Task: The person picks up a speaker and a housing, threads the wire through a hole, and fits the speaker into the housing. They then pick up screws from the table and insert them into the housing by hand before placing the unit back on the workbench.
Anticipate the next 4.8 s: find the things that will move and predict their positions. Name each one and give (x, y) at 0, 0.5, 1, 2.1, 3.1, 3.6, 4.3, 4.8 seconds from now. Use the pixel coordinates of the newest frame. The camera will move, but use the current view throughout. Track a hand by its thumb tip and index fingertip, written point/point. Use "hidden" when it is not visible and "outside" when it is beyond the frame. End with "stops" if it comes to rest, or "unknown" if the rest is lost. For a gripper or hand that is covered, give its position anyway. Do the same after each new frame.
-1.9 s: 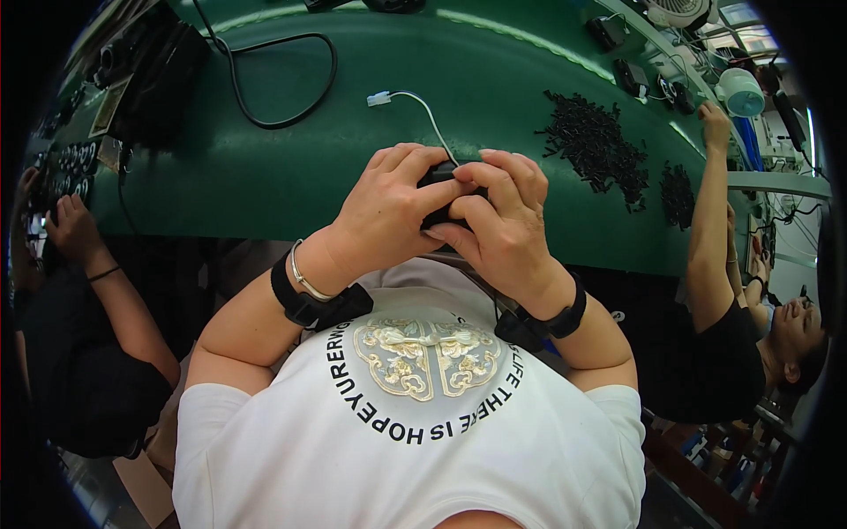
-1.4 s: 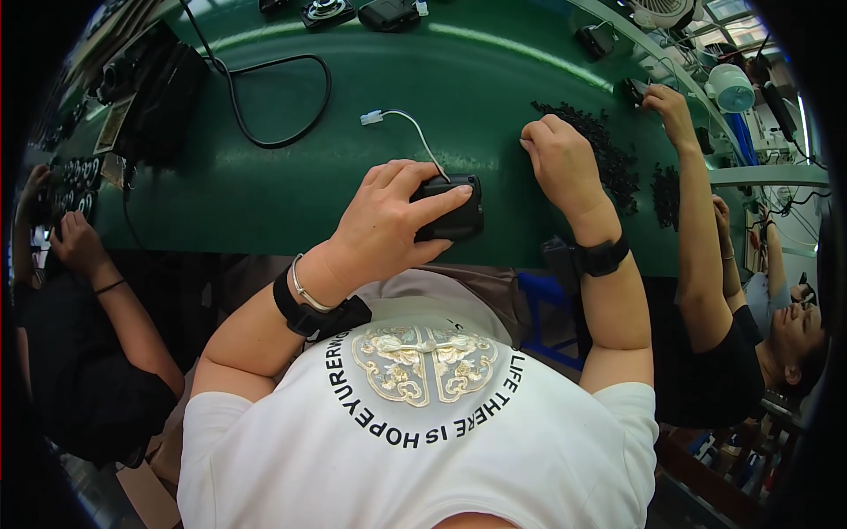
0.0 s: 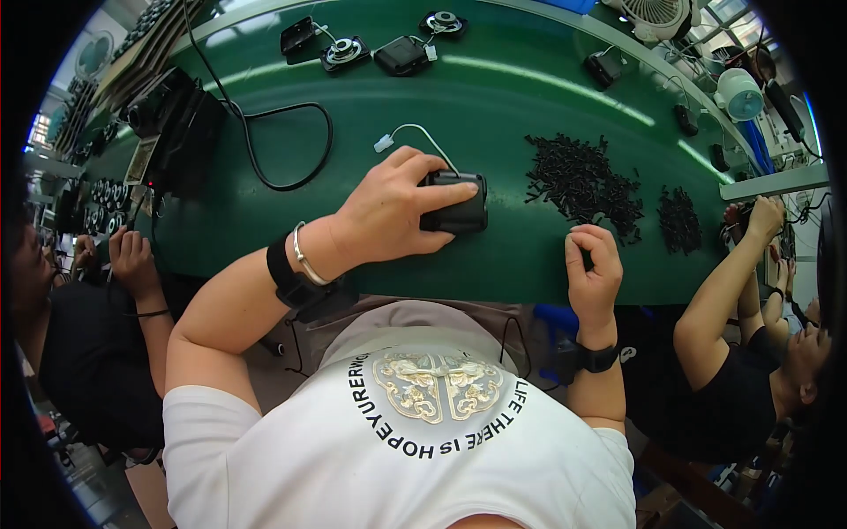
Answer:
assembled black speaker unit with white wire: (454, 202) (558, 42) (545, 38) (573, 50) stops
black plastic housing cover: (299, 37) (299, 37) (299, 37) (283, 16) (224, 57) (233, 87) (467, 207) (479, 193)
round silver speaker on black plate: (344, 53) (344, 53) (344, 53) (344, 53) (319, 116) (374, 144) (409, 176) (448, 213)
left hand: (440, 230)/(476, 189) (551, 56)/(567, 30) (544, 48)/(553, 27) (297, 27)/(288, 32) (279, 41)/(280, 33) (279, 76)/(277, 64) (459, 214)/(486, 200) (476, 158)/(485, 132)
right hand: (569, 236)/(571, 234) (560, 245)/(562, 246) (557, 250)/(558, 250) (393, 55)/(366, 19) (353, 147)/(329, 90) (372, 177)/(357, 116) (451, 240)/(475, 161) (486, 220)/(506, 136)

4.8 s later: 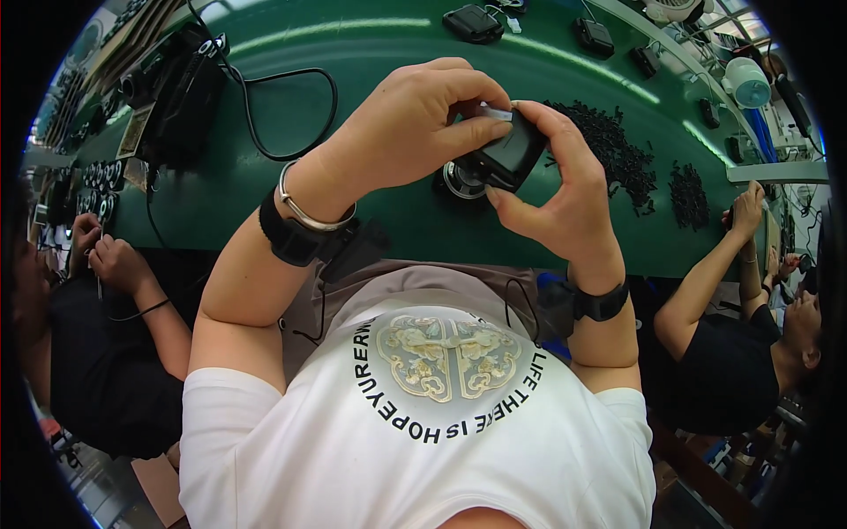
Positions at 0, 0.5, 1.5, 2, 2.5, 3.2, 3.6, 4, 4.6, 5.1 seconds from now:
black plastic housing cover: (506, 145) (478, 159) (476, 166) (474, 171) (474, 171) (447, 204) (447, 205) (452, 201) stops
round silver speaker on black plate: (463, 179) (458, 177) (449, 173) (443, 173) (444, 179) hidden hidden hidden hidden hidden
left hand: (494, 121)/(503, 97) (412, 18)/(437, 21) (441, 201)/(474, 98) (443, 199)/(476, 102) (443, 209)/(447, 154) (453, 241)/(466, 202) (442, 240)/(461, 201) (438, 235)/(467, 198) stops
right hand: (502, 187)/(524, 102) (482, 196)/(497, 128) (486, 202)/(491, 135) (486, 205)/(484, 139) (478, 208)/(481, 141) (443, 178)/(451, 159) (491, 169)/(492, 151) (547, 166)/(547, 156) (484, 174)/(485, 164) (561, 157)/(562, 149)

